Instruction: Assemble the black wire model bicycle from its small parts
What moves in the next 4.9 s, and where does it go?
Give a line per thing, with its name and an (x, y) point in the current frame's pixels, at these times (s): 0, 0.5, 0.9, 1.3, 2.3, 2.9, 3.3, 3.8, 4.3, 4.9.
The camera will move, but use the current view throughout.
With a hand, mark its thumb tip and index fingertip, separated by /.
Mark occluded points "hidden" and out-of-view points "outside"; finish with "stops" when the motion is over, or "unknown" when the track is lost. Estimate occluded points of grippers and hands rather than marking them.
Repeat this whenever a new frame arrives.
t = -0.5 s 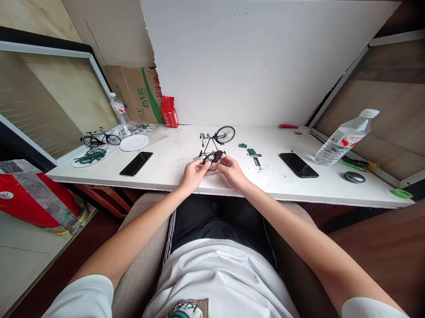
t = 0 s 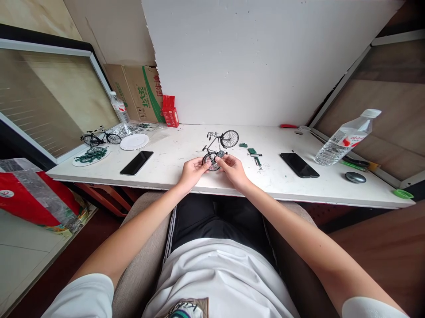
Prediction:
black wire model bicycle: (219, 148) (218, 149) (218, 148) (212, 149) (208, 148) (209, 150) (210, 150) (212, 154) stops
small black bicycle rack part: hidden hidden hidden (222, 156) (222, 156) (222, 156) (223, 157) (225, 157) (221, 157) (213, 162)
left hand: (213, 162)/(211, 162) (214, 163)/(210, 165) (212, 162)/(208, 162) (207, 159)/(203, 160) (204, 159)/(197, 160) (206, 161)/(198, 161) (206, 162)/(200, 163) (208, 166)/(203, 162) (208, 168)/(205, 154) (209, 169)/(207, 159)
right hand: (217, 158)/(220, 164) (217, 157)/(221, 164) (216, 160)/(218, 161) (242, 149)/(239, 150) (239, 154)/(236, 151) (233, 155)/(230, 156) (227, 158)/(226, 159) (228, 155)/(228, 148) (223, 158)/(223, 150) (216, 163)/(215, 162)

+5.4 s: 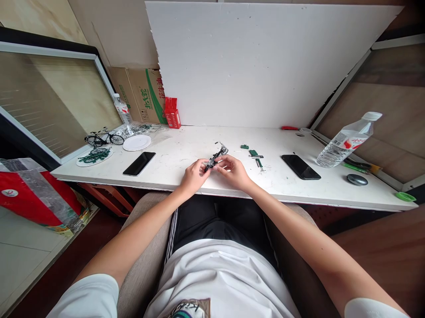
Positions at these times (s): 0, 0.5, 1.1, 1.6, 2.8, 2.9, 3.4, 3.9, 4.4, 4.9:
small black bicycle rack part: (212, 163) (212, 163) (212, 163) (212, 164) (211, 166) (212, 166) (212, 166) (224, 157) (232, 161) (235, 159)
right hand: (214, 167)/(215, 161) (214, 167)/(216, 160) (214, 167)/(216, 161) (214, 168)/(216, 162) (215, 169)/(214, 167) (215, 169)/(215, 166) (215, 170)/(213, 167) (225, 159)/(223, 156) (229, 163)/(229, 165) (236, 156)/(236, 161)

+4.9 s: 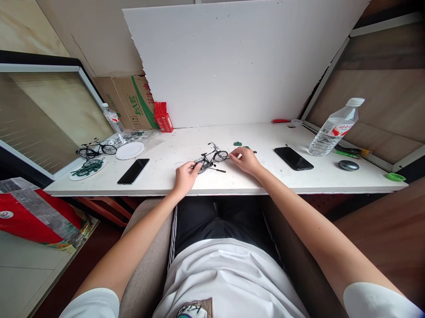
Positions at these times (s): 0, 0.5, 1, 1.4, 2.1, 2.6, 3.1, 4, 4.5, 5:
right hand: (229, 154)/(229, 158) (230, 153)/(231, 157) (236, 152)/(235, 153) (228, 158)/(226, 158) (221, 164)/(218, 166) (221, 163)/(220, 164) (222, 163)/(222, 166) (223, 162)/(223, 164) (218, 161)/(215, 166) (212, 167)/(209, 172)

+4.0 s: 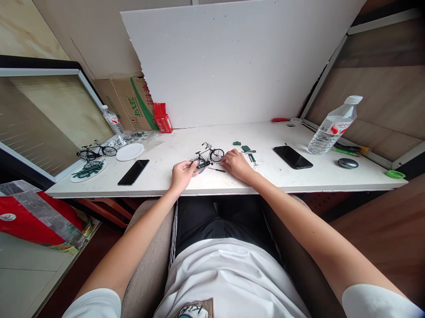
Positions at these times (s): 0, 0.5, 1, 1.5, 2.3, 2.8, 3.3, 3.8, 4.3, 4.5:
left hand: (199, 161)/(197, 165) (199, 161)/(196, 166) (201, 164)/(198, 168) (203, 164)/(199, 168) (204, 165)/(199, 169) (207, 171)/(202, 169) stops
right hand: (222, 162)/(223, 164) (217, 161)/(215, 166) (211, 167)/(208, 172) (210, 167)/(208, 172) (207, 168)/(209, 171) (208, 168)/(208, 169) (209, 169)/(207, 170) (206, 170)/(213, 172) stops

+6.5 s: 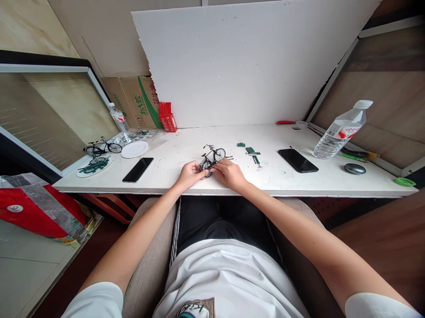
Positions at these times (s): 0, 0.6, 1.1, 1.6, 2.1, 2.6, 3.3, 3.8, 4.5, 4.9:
left hand: (211, 171)/(199, 171) (210, 171)/(200, 171) (210, 171)/(200, 171) (210, 170)/(199, 171) (211, 172)/(200, 173) (210, 172)/(203, 163) (210, 172)/(208, 165) (210, 172)/(207, 165) (209, 171)/(204, 160) (208, 169)/(204, 162)

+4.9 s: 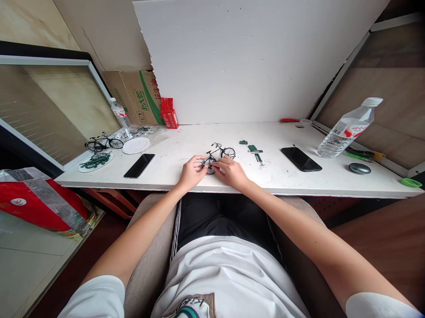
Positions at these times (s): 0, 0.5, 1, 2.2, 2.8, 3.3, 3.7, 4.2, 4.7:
black wire model bicycle: (218, 157) (218, 157) (218, 157) (216, 156) (212, 149) (212, 150) (208, 151) stops
right hand: (213, 167)/(211, 167) (213, 167)/(211, 166) (213, 168)/(212, 167) (215, 169)/(209, 169) (214, 168)/(217, 168) (217, 163)/(226, 171) (215, 164)/(218, 168) (215, 164)/(221, 173) (216, 163)/(222, 170)

